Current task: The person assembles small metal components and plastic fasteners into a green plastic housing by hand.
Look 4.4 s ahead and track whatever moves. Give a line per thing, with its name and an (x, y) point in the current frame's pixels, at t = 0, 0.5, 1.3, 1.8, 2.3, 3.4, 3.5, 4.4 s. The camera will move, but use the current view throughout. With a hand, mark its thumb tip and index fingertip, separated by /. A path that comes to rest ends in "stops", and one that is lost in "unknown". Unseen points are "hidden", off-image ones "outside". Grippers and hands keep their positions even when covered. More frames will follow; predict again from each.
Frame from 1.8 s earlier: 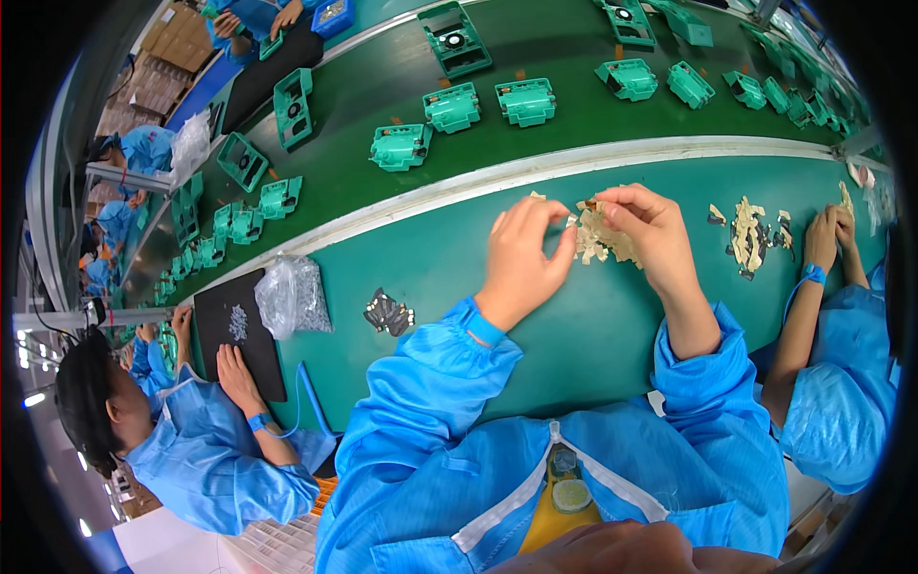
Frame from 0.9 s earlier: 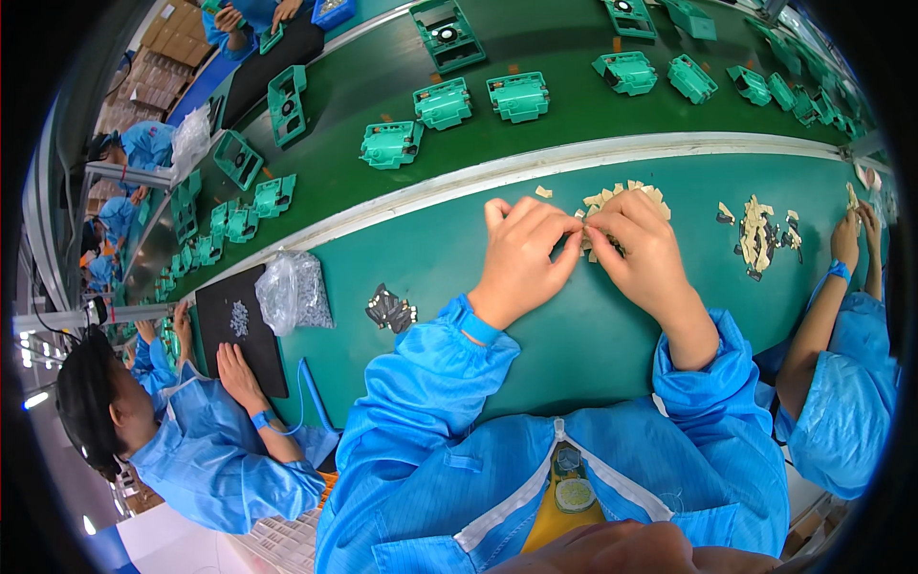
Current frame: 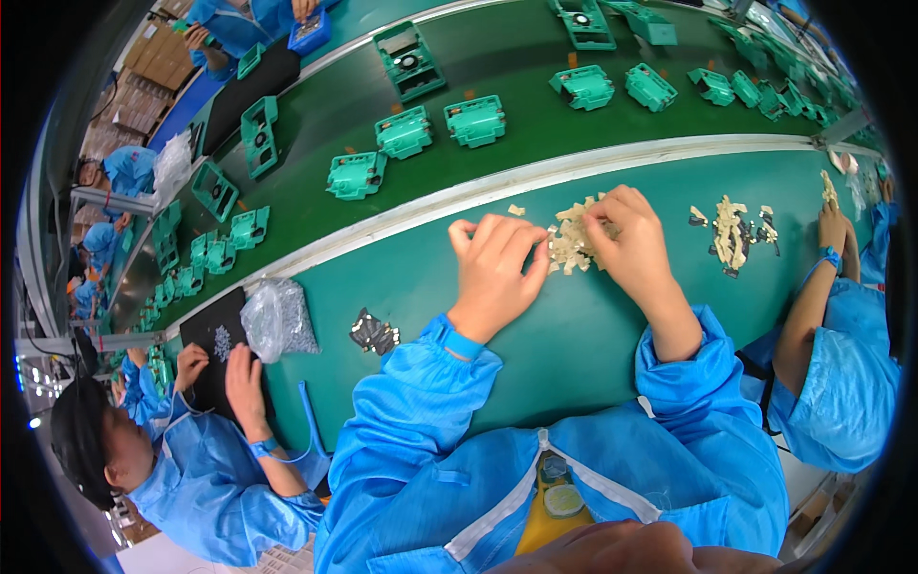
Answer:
small black strip with metal contacts: (602, 222) (573, 225) (592, 227) (613, 180) (608, 205) (615, 206) (619, 208) (615, 202)
left hand: (539, 244)/(542, 239) (557, 250)/(571, 240) (573, 243)/(589, 232) (571, 234)/(578, 219) (558, 236)/(556, 228) (577, 252)/(574, 255) (598, 266)/(590, 258) (614, 310)/(599, 315)
right hand: (593, 219)/(597, 216) (580, 216)/(591, 241) (599, 227)/(597, 239) (628, 190)/(624, 198) (623, 217)/(628, 213) (627, 215)/(630, 222) (632, 218)/(635, 225) (626, 211)/(632, 212)

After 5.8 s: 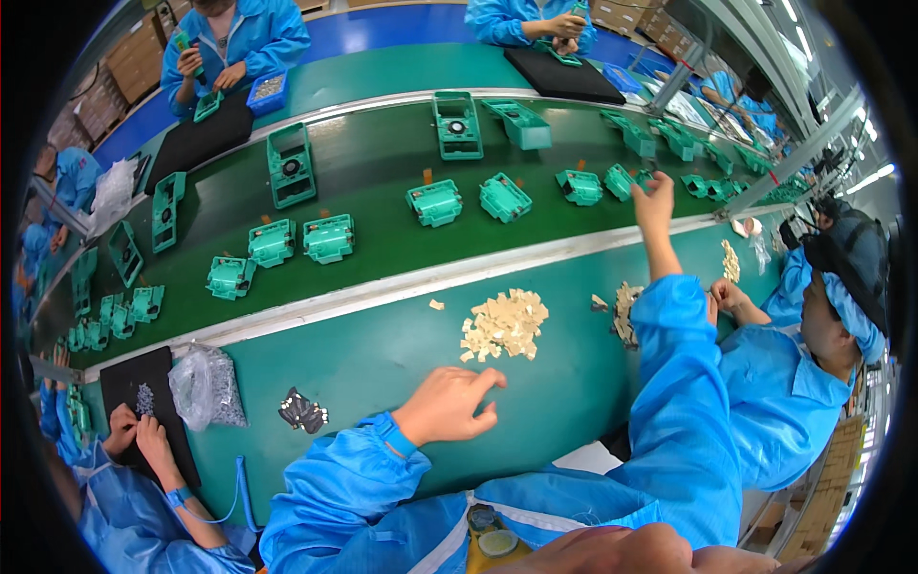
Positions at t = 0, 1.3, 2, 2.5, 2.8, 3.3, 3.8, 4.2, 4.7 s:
green plastic housing: (644, 181) (443, 466) (433, 466) (435, 457) (438, 448) stops
small black strip with metal contacts: hidden (487, 416) (486, 459) (475, 456) (483, 453) (477, 449) stops
left hand: (491, 403)/(498, 384) (437, 473)/(419, 440) (444, 483)/(418, 441) (452, 475)/(420, 420) (454, 464)/(427, 412) (446, 460)/(429, 416) stops
right hand: (632, 184)/(655, 172) (491, 427)/(493, 419) (490, 453)/(500, 453) (481, 451)/(492, 447) (482, 450)/(495, 446) (473, 455)/(486, 448) stops

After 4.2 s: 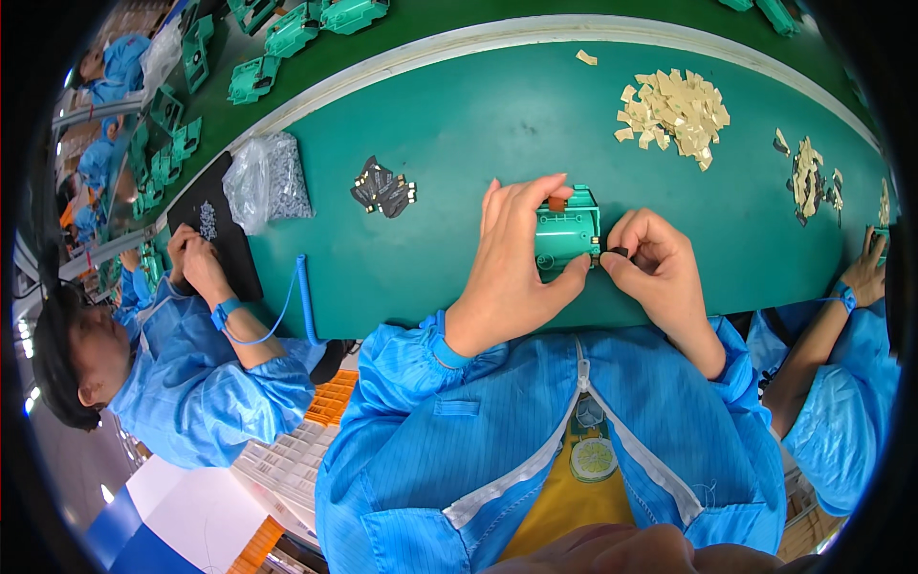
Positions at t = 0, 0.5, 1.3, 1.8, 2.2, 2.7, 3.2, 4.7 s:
green plastic housing: (565, 230) (572, 228) (626, 226) (653, 264) (667, 294) (627, 286) (629, 278) (638, 294)
small black strip with metal contacts: (614, 254) (616, 250) (636, 249) (648, 266) (639, 302) (617, 301) stops
left hand: (571, 260)/(561, 176) (574, 258)/(565, 175) (605, 251)/(597, 173) (625, 288)/(621, 197) (611, 310)/(625, 232) (587, 313)/(591, 245) (580, 306)/(589, 239) (588, 316)/(588, 235)
right hand: (604, 264)/(624, 257) (606, 260)/(627, 254) (645, 248)/(666, 249) (654, 266)/(672, 272) (654, 295)/(669, 303) (628, 299)/(638, 302) (630, 298)/(640, 298) (627, 280)/(657, 258)

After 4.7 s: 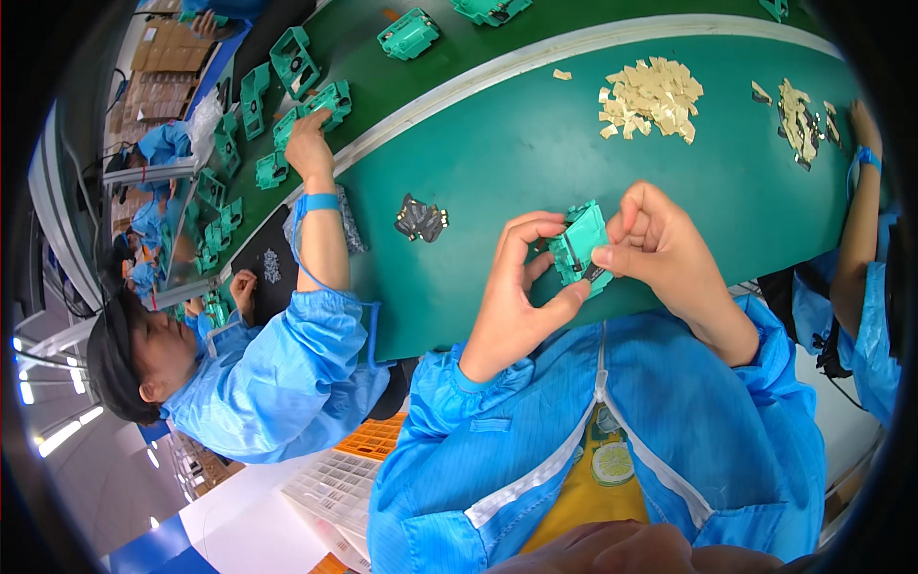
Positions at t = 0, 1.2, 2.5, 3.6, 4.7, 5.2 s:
green plastic housing: (581, 248) (500, 19) outside stops
left hand: (579, 293)/(561, 222) (488, 312)/(492, 306) unknown
right hand: (599, 252)/(623, 228) (504, 4)/(528, 1) (611, 44)/(609, 32) (625, 31)/(621, 23) (627, 12)/(626, 2) (612, 33)/(608, 29)

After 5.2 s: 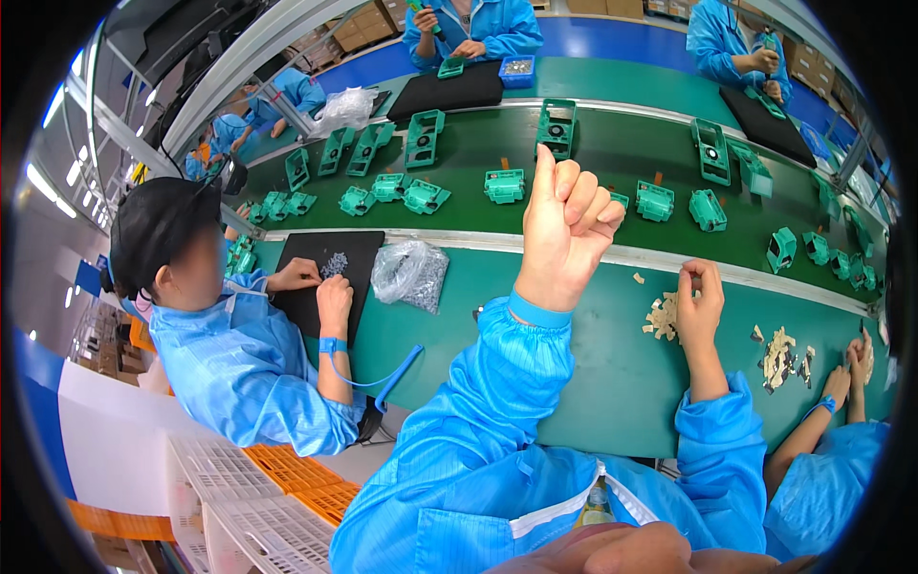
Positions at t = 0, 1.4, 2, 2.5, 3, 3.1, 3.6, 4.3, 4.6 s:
left hand: (536, 146)/(557, 198) (694, 376)/(688, 361) (673, 340)/(669, 327) (677, 337)/(678, 333) (673, 341)/(676, 333) (672, 341)/(675, 333) (673, 344)/(677, 337) (643, 394)/(640, 379) (539, 324)/(534, 322)
right hand: (687, 272)/(686, 270) (705, 266)/(706, 261) (694, 254)/(695, 250) (700, 258)/(702, 252) (700, 258)/(702, 254) (700, 258)/(701, 254) (702, 264)/(704, 259) (682, 266)/(684, 263) (666, 269)/(666, 266)

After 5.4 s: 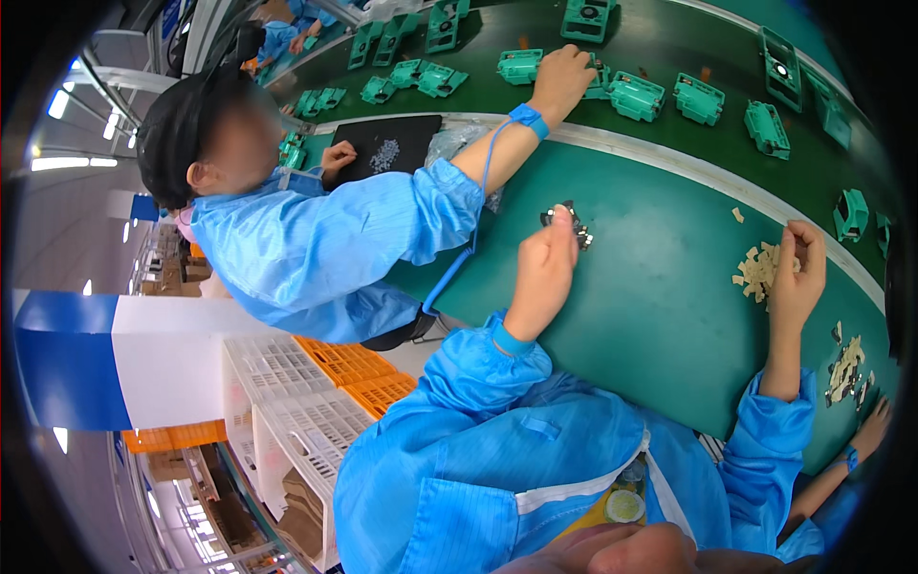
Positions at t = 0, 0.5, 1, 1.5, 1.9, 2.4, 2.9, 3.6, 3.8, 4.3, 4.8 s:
small black strip with metal contacts: hidden hidden hidden hidden hidden hidden (567, 219) (606, 168) (758, 204) (778, 207) (763, 209)
left hand: (559, 212)/(567, 264) (713, 209)/(688, 250) (703, 191)/(664, 251) (574, 177)/(561, 242) (575, 175)/(549, 217) (539, 179)/(545, 208) (569, 234)/(560, 218) (604, 183)/(595, 185) (751, 220)/(744, 218) (767, 206)/(767, 192) (752, 204)/(756, 193)
right hand: (786, 233)/(787, 224) (698, 301)/(721, 208) (809, 228)/(757, 231) (794, 223)/(765, 272) (669, 307)/(690, 324) (672, 292)/(696, 305) (674, 288)/(702, 301) (695, 276)/(716, 290) (765, 222)/(755, 220) (788, 222)/(785, 205) (767, 217)/(769, 204)

